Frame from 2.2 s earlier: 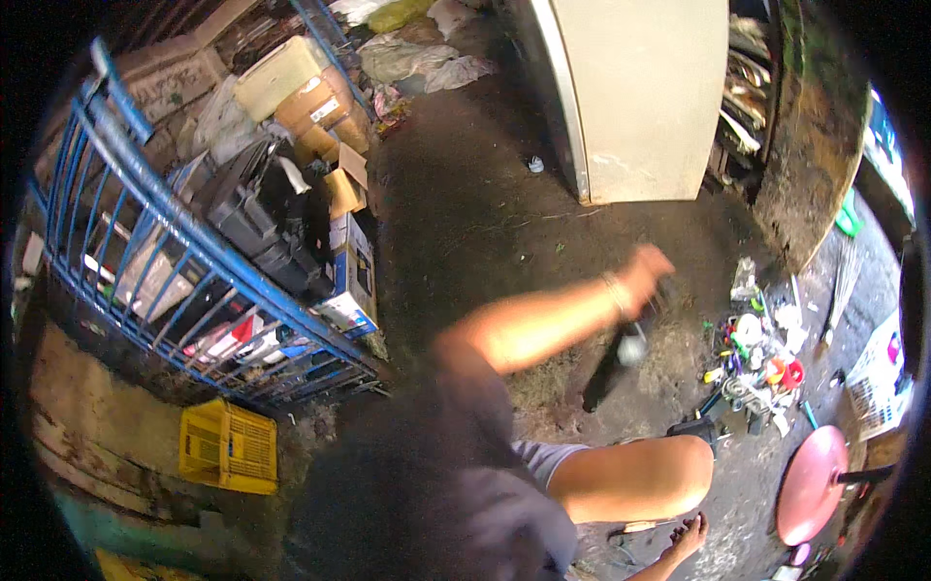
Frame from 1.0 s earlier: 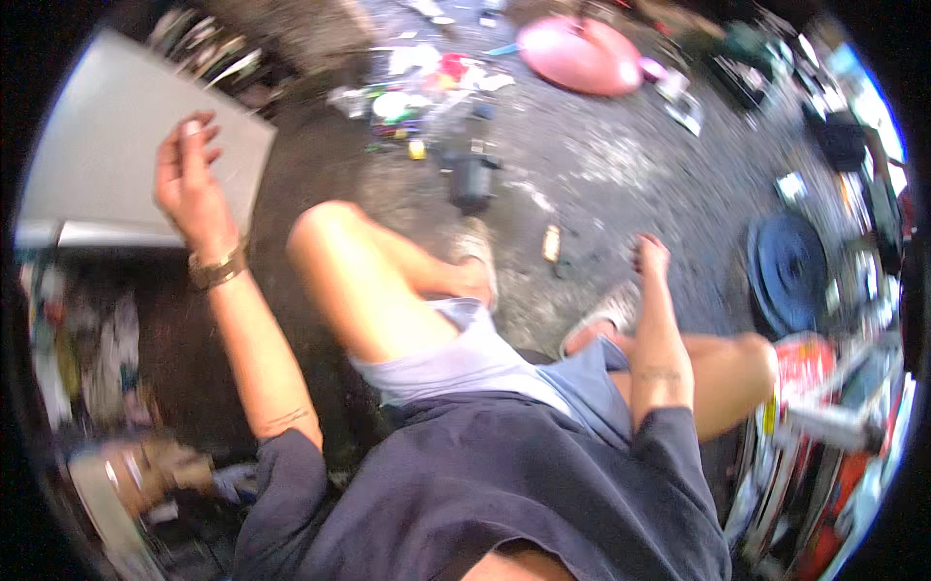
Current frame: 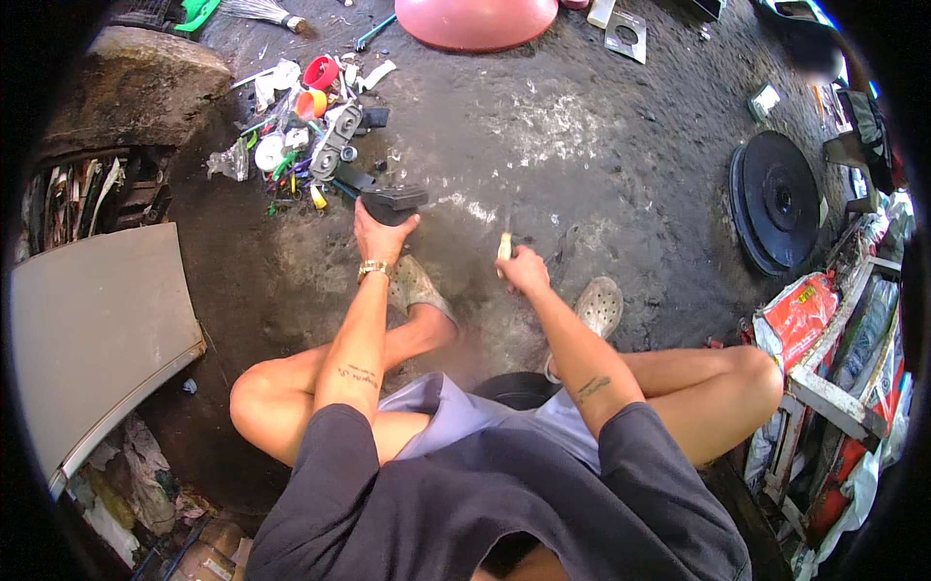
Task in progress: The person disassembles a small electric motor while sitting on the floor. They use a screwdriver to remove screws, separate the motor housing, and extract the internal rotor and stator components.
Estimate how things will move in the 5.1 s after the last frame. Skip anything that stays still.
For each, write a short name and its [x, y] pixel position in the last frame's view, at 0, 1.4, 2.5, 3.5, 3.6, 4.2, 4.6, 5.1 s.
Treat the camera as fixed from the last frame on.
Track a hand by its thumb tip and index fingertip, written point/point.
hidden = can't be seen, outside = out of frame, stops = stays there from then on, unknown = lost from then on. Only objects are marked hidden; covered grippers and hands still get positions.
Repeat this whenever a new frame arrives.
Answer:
black electric fan motor with rounded housing: [390, 206] [481, 365] [479, 367] [486, 352] [487, 356] [486, 354] [488, 352] [493, 347]
round black vented motor cover: [396, 195] [500, 292] [490, 327] [492, 321] [494, 325] stops
screwdriver with pale yellow handle: [505, 244] [514, 362] [469, 314] [463, 325] hidden hidden hidden hidden
left hand: [416, 219]/[357, 196] [461, 278]/[465, 259] [486, 311]/[484, 290] [488, 298]/[483, 286] [490, 300]/[485, 287] [474, 298]/[471, 293] [480, 298]/[474, 292] [476, 296]/[470, 282]
right hand: [498, 262]/[511, 261] [536, 347]/[546, 315] [474, 299]/[488, 285] [473, 299]/[471, 275] [474, 305]/[471, 283] [470, 311]/[475, 296] [473, 313]/[465, 296] [460, 308]/[464, 294]

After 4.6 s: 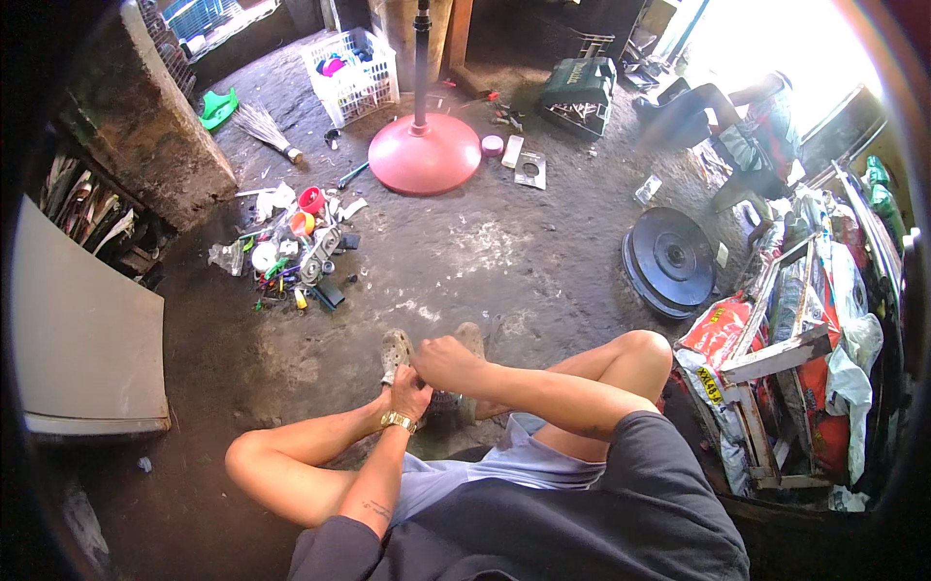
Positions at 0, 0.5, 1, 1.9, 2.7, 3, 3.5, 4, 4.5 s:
black electric fan motor with rounded housing: [442, 407] [446, 404] [449, 401] [445, 391] [442, 387] [446, 387] [449, 386] [456, 403] [453, 404]
round black vented motor cover: [444, 401] [447, 397] [450, 394] [443, 383] [440, 378] [444, 379] [447, 377] [457, 399] hidden
screwdriver with pale yellow handle: hidden hidden hidden [464, 333] [463, 365] [460, 366] [456, 367] hidden hidden
left hand: [431, 378]/[427, 374] [428, 379]/[423, 368] [431, 380]/[426, 372] [438, 377]/[431, 372] [411, 367]/[411, 366] [432, 378]/[428, 367] [449, 386]/[440, 360] [452, 379]/[448, 368] [453, 380]/[449, 369]
right hand: [427, 375]/[420, 362] [417, 370]/[420, 361] [416, 367]/[415, 351] [475, 328]/[477, 318] [466, 365]/[467, 355] [467, 389]/[458, 379] [463, 366]/[473, 354] [453, 377]/[450, 364] [452, 371]/[451, 361]

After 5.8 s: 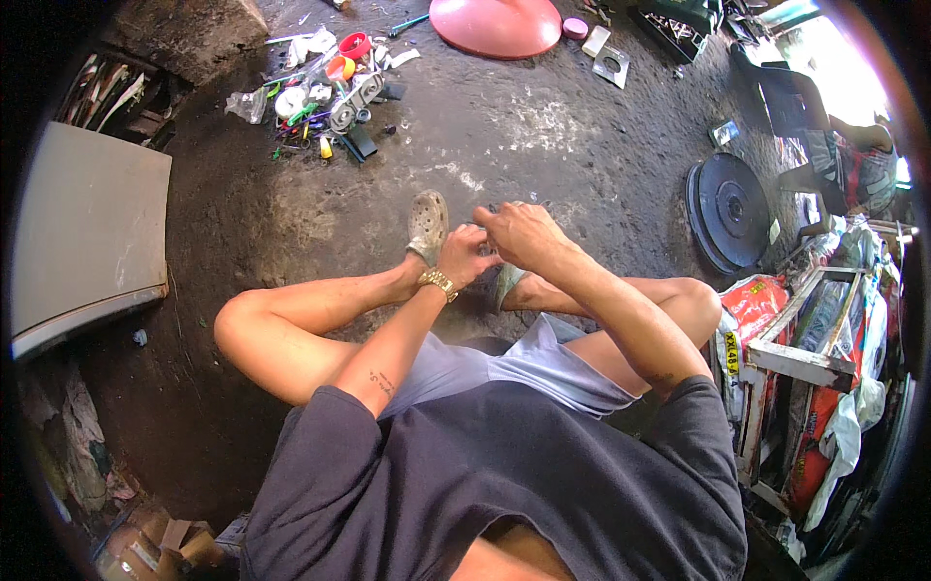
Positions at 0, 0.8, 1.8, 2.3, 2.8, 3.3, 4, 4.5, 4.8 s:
black electric fan motor with rounded housing: [486, 273] [482, 278] [472, 266] [472, 266] [484, 238] [478, 235] stops
round black vented motor cover: hidden [483, 271] [472, 255] [472, 255] [485, 234] [479, 231] stops
screwdriver with pale yellow handle: hidden [530, 269] [488, 262] [497, 257] hidden hidden hidden hidden hidden
left hand: [496, 258]/[493, 246] [494, 263]/[486, 255] [437, 220]/[438, 224] [424, 206]/[420, 196] [461, 275]/[464, 265] [453, 267]/[457, 262] [462, 258]/[464, 245] [471, 273]/[467, 264] [467, 272]/[466, 265]
right hand: [496, 246]/[489, 227] [540, 271]/[538, 259] [497, 262]/[491, 252] [504, 259]/[504, 245] [473, 272]/[472, 250] [466, 272]/[462, 248] [463, 257]/[466, 242] [470, 269]/[467, 253] [469, 269]/[469, 247]

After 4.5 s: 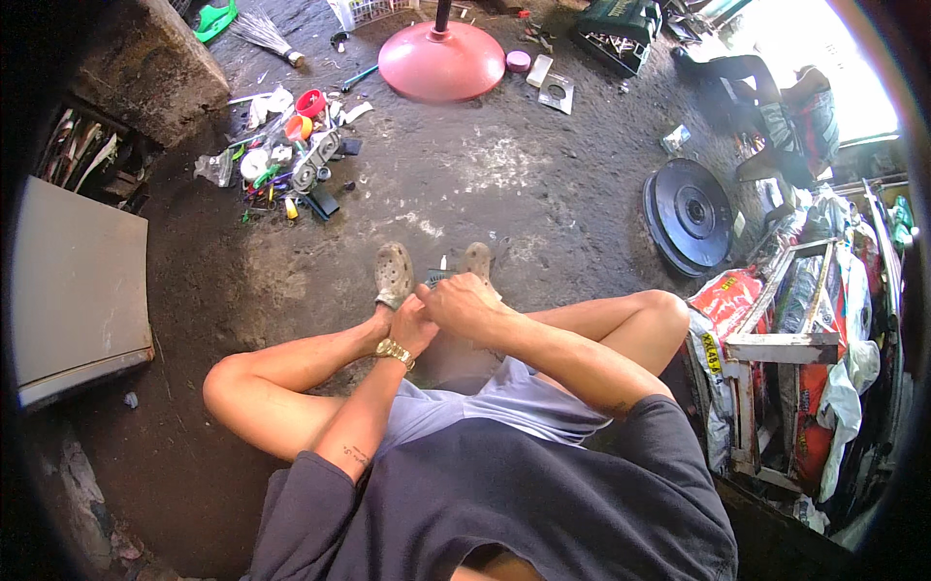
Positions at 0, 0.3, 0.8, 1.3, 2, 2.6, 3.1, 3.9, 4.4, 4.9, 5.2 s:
black electric fan motor with rounded housing: [438, 280] [439, 280] [436, 283] [441, 282] [447, 279] [440, 313] [447, 304] stops
round black vented motor cover: [438, 276] [439, 276] [435, 279] [439, 277] [444, 275] [443, 301] [447, 296] [408, 253] [420, 277] hidden hidden
screwdriver with pale yellow handle: hidden hidden hidden hidden hidden [514, 284] [517, 286] [497, 248] [515, 296] [611, 246] [558, 273]
left hand: [441, 318]/[436, 309] [436, 317]/[434, 311] [429, 324]/[431, 317] [433, 316]/[432, 306] [439, 318]/[434, 311] [385, 259]/[382, 273] [471, 328]/[423, 283] [352, 261]/[407, 217] [376, 265]/[416, 256] [395, 269]/[394, 263] [442, 327]/[414, 287]
right hand: [436, 315]/[431, 301] [435, 315]/[432, 294] [433, 313]/[429, 296] [429, 308]/[432, 300] [435, 314]/[433, 300] [522, 282]/[522, 265] [527, 274]/[529, 257] [532, 245]/[527, 231] [526, 262]/[511, 259] [637, 215]/[624, 221] [569, 240]/[566, 236]

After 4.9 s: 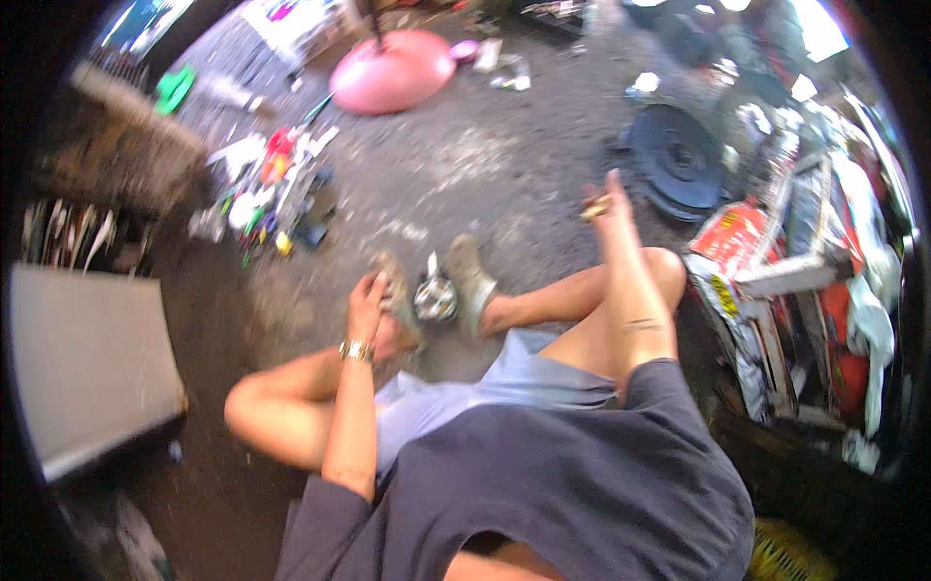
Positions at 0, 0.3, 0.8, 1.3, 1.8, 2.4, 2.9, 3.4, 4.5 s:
black electric fan motor with rounded housing: [435, 299] [434, 301] [435, 295] [406, 292] [415, 293] [430, 305] [449, 312] [442, 306] [440, 301]
screwdriver with pale yellow handle: [595, 209] [542, 247] [505, 282] [495, 283] [480, 318] hidden hidden hidden [484, 278]
left hand: [382, 279]/[383, 273] [442, 324]/[408, 291] [452, 293]/[414, 272] [410, 297]/[416, 280] [439, 302]/[436, 274] [419, 313]/[436, 302] [465, 329]/[424, 297] [462, 331]/[426, 288] [465, 305]/[405, 290]
right hand: [612, 171]/[603, 180] [545, 212]/[543, 209] [496, 256]/[497, 253] [471, 282]/[474, 261] [443, 331]/[458, 313] [446, 289]/[461, 303] [470, 303]/[475, 297] [460, 317]/[474, 316] [476, 278]/[479, 264]

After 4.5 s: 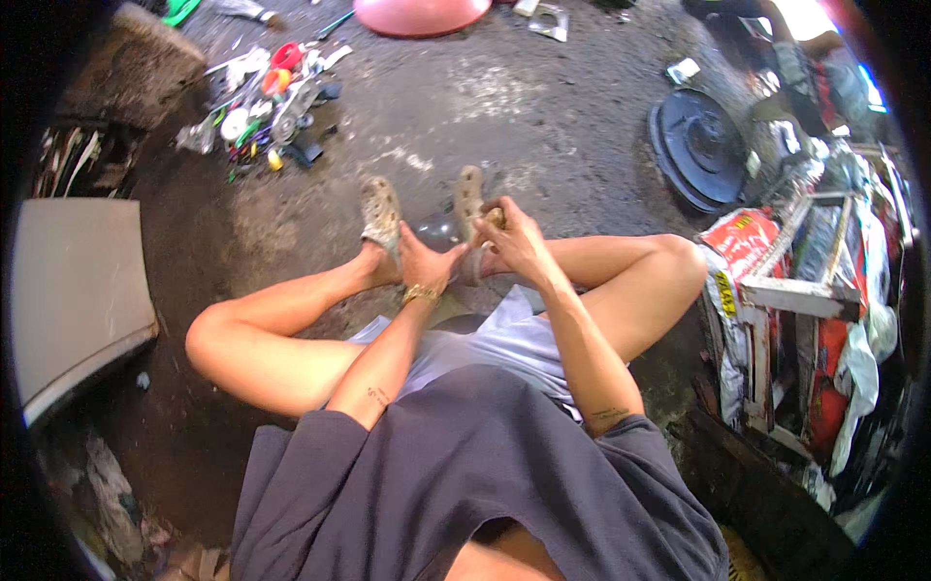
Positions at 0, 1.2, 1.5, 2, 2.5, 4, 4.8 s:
black electric fan motor with rounded housing: [438, 238] [435, 240] [435, 238] [438, 246] [460, 260] [458, 258] [456, 250]
screwdriver with pale yellow handle: [490, 221] [447, 190] [443, 192] [451, 195] [464, 215] [459, 201] [461, 198]
left hand: [462, 247]/[400, 221] [450, 267]/[413, 219] [442, 236]/[430, 205] [453, 216]/[448, 210] [469, 233]/[466, 224] [472, 219]/[459, 209] [465, 220]/[455, 214]
right hand: [483, 219]/[488, 205] [442, 181]/[447, 173] [434, 181]/[451, 169] [448, 182]/[459, 169] [470, 218]/[485, 213] [455, 195]/[460, 178] [454, 202]/[454, 168]

